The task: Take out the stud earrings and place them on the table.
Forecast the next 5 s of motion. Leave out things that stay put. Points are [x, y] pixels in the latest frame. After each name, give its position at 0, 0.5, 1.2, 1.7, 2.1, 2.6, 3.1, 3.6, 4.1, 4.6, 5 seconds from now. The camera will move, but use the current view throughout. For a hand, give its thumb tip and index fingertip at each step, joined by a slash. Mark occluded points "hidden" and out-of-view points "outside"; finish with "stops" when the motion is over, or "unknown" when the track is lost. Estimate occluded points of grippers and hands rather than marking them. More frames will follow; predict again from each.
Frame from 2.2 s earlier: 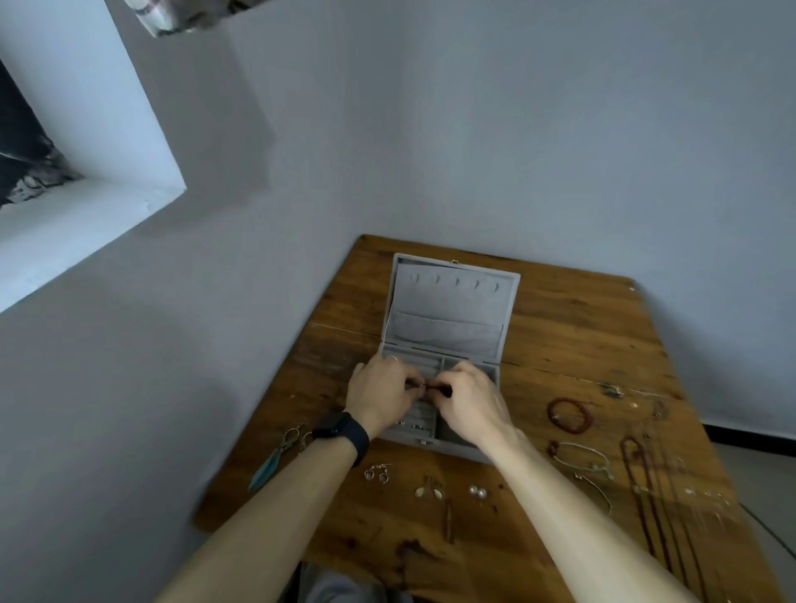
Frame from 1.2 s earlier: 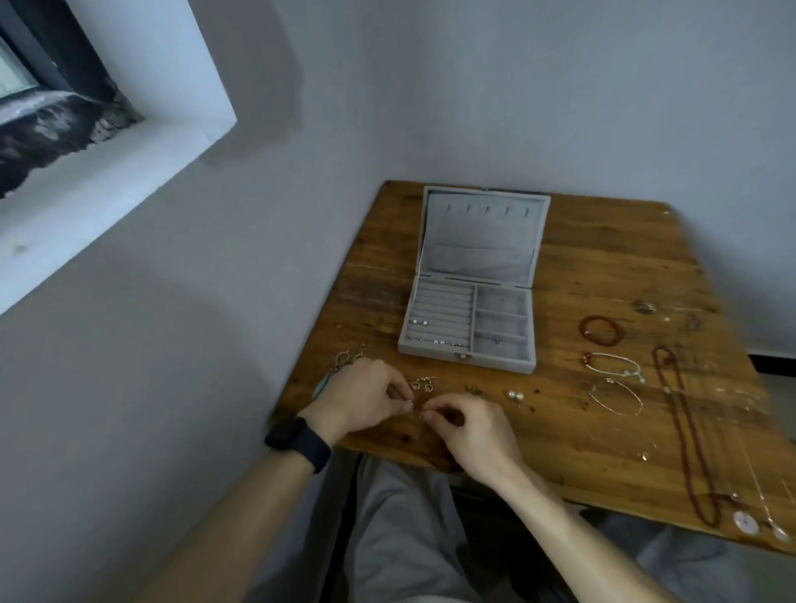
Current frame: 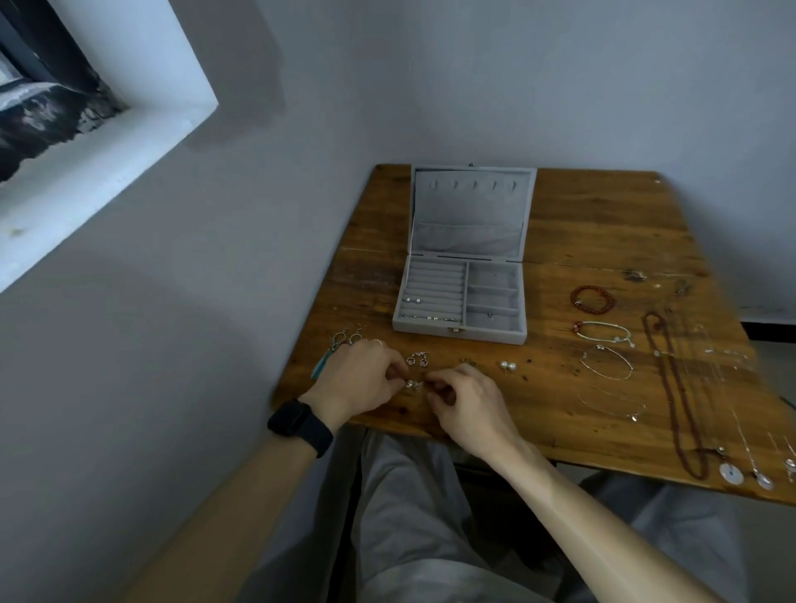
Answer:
small pearl stud earring: [408, 300] [408, 300] hidden hidden hidden hidden [462, 395] stops
small pearl stud earring: [418, 301] [418, 301] hidden hidden hidden hidden [469, 396] stops
left hand: [405, 373]/[410, 362] [393, 302]/[397, 280] [406, 292]/[411, 286] [396, 294]/[395, 291] [455, 380]/[457, 374] [463, 390]/[465, 378] [462, 389]/[461, 381] [443, 363]/[445, 355] [406, 321]/[408, 302] stops
right hand: [429, 392]/[426, 371] [454, 320]/[451, 302] [418, 299]/[408, 291] [453, 312]/[450, 309] [470, 397]/[468, 391] [469, 397]/[470, 386] [473, 399]/[470, 389] [482, 399]/[477, 383] [438, 307]/[433, 298] [415, 309]/[407, 306] [413, 309]/[415, 312]

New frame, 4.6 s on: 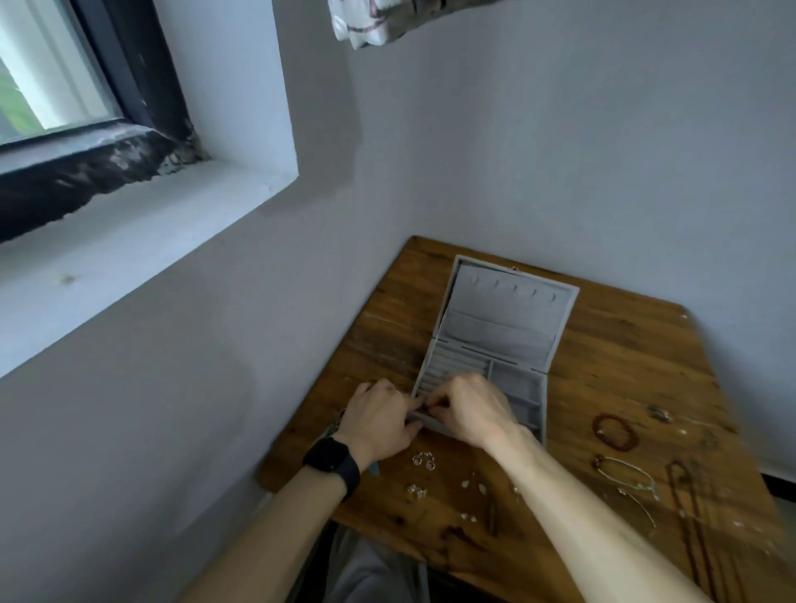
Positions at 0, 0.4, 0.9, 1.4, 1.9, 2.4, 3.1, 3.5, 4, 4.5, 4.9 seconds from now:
left hand: [420, 414]/[424, 388] [422, 411]/[426, 391] [431, 404]/[424, 398] [430, 396]/[414, 394] [524, 518]/[514, 508] [513, 541]/[504, 529] [512, 543]/[508, 534] [509, 542]/[505, 536] [511, 542]/[507, 538] [443, 406]/[447, 393] [424, 409]/[442, 398]
right hand: [433, 402]/[423, 396] [431, 402]/[431, 405] [522, 421]/[519, 422] [574, 483]/[569, 476] [544, 560]/[546, 533] [534, 559]/[533, 540] [528, 554]/[530, 544] [529, 559]/[532, 540] [529, 562]/[531, 543] [505, 437]/[503, 422] [453, 419]/[446, 401]

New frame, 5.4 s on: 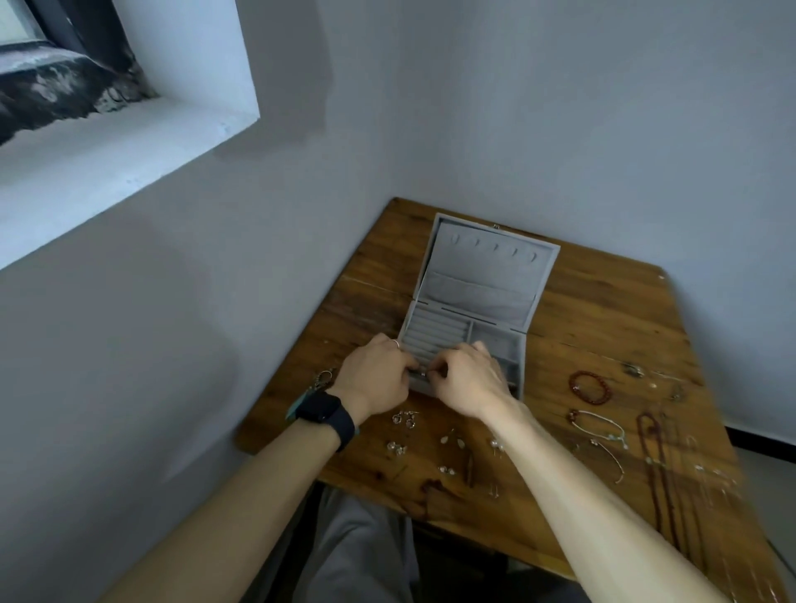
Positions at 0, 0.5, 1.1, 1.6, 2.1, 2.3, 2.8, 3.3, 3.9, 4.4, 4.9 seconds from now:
left hand: [404, 365]/[419, 358] [412, 356]/[407, 358] [420, 358]/[409, 346] [427, 358]/[418, 362] [377, 486]/[371, 477] [370, 480]/[364, 473] [369, 478]/[368, 468] [374, 478]/[376, 464] [367, 474]/[368, 460] [431, 370]/[433, 356] [445, 373]/[426, 367]
right hand: [430, 369]/[429, 365] [439, 365]/[434, 367] [544, 476]/[543, 474] [521, 517]/[515, 505] [406, 502]/[406, 490] [394, 492]/[390, 479] [397, 500]/[402, 475] [392, 488]/[393, 475] [400, 501]/[401, 481] [483, 393]/[483, 377] [481, 400]/[476, 393]

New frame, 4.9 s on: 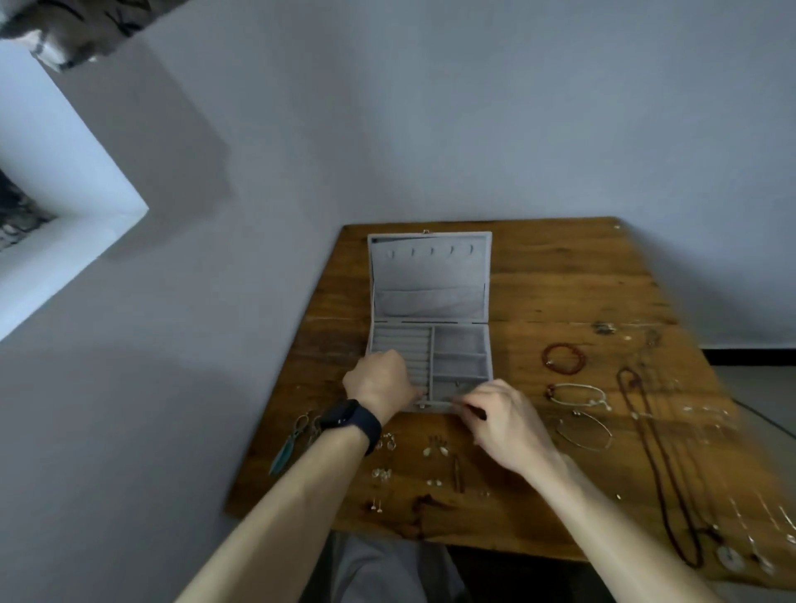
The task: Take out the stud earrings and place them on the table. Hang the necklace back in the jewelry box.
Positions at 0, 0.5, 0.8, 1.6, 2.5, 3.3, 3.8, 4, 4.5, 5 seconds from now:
left hand: [418, 387]/[398, 386] [418, 391]/[404, 394] [382, 376]/[378, 379] [380, 386]/[376, 387] [417, 514]/[417, 504] [420, 518]/[417, 501] [422, 516]/[417, 493] [421, 516]/[416, 500] [419, 518]/[417, 500] [515, 476]/[513, 455]
right hand: [457, 405]/[453, 399] [457, 403]/[452, 393] [430, 388]/[428, 376] [418, 392]/[418, 391] [455, 522]/[453, 516] [441, 528]/[438, 510] [440, 530]/[442, 513] [440, 530]/[442, 516] [442, 534]/[442, 513] [592, 541]/[584, 522]

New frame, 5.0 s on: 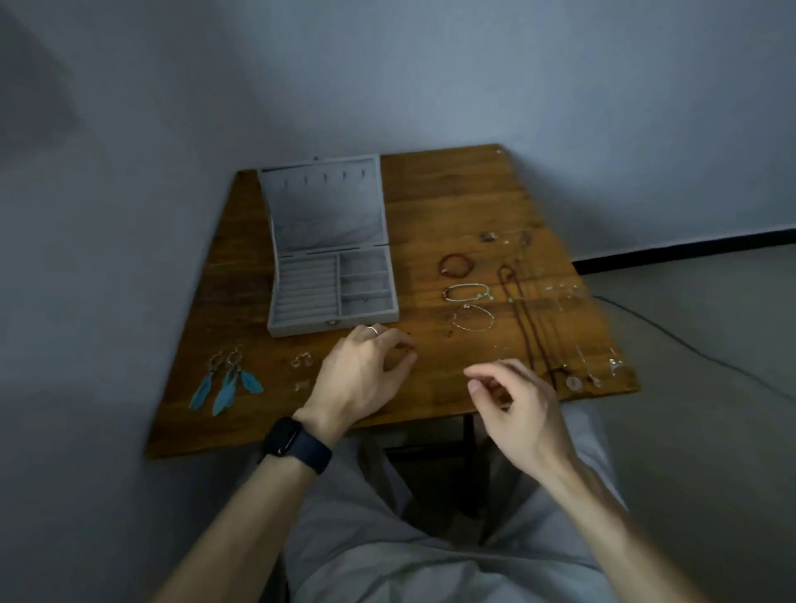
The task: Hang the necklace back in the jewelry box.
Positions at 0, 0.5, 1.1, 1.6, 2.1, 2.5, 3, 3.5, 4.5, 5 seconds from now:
dark red beaded necklace: [525, 320] [525, 320] [527, 329] [553, 293] [482, 206] [391, 192] [361, 155] [364, 165] [360, 188] [358, 190]
left hand: [414, 352]/[413, 338] [545, 354]/[551, 335] [543, 383]/[552, 367] [554, 291]/[545, 291] [486, 210]/[505, 221] [369, 210]/[373, 222] [340, 174]/[341, 169] [353, 194]/[351, 191] [347, 179]/[337, 145] [352, 171]/[338, 151]
right hand: [476, 387]/[469, 374] [591, 386]/[594, 370] [556, 412]/[554, 400] [579, 277]/[579, 274] [506, 138]/[505, 131] [440, 126]/[435, 123] [386, 78]/[385, 74] [377, 102]/[374, 97] [370, 161]/[368, 162] [365, 165]/[364, 163]

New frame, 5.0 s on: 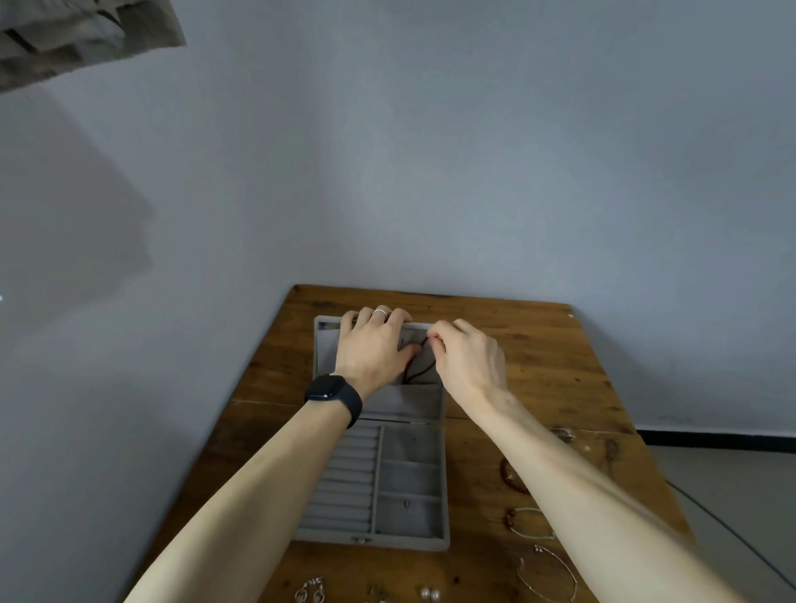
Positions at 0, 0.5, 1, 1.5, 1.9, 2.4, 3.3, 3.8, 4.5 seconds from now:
cord necklace with round pendant: [612, 513] [612, 513] [612, 513] [612, 513] [612, 513] [612, 513] [612, 513] [609, 537] [623, 410]
left hand: [417, 340]/[405, 313] [418, 340]/[400, 316] [415, 365]/[404, 312] [419, 376]/[412, 313] [422, 382]/[409, 319] [406, 374]/[414, 320] outside outside [671, 452]/[659, 480]
right hand: [434, 339]/[433, 335] [438, 339]/[438, 333] [432, 379]/[446, 361] [436, 381]/[446, 375] [439, 386]/[450, 377] [456, 398]/[461, 376] outside outside outside

